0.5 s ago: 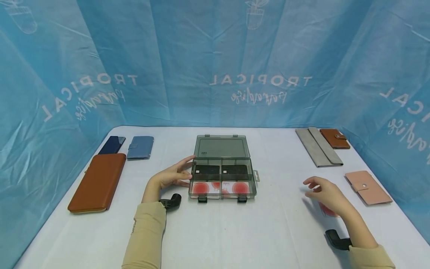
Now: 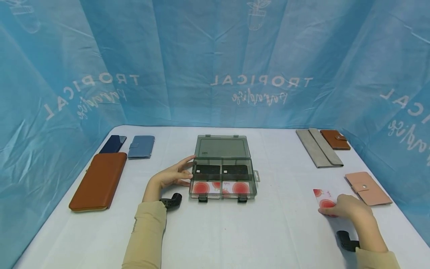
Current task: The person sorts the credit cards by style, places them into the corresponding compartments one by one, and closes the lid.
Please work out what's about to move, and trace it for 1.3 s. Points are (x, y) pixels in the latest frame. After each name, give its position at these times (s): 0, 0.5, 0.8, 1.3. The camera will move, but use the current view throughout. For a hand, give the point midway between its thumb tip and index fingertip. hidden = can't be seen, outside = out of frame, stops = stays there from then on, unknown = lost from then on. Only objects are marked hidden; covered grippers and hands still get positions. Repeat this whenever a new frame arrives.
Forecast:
red and white card: (326, 203) (310, 191) (291, 175) hidden
right hand: (322, 208) (311, 189) (292, 173) unknown

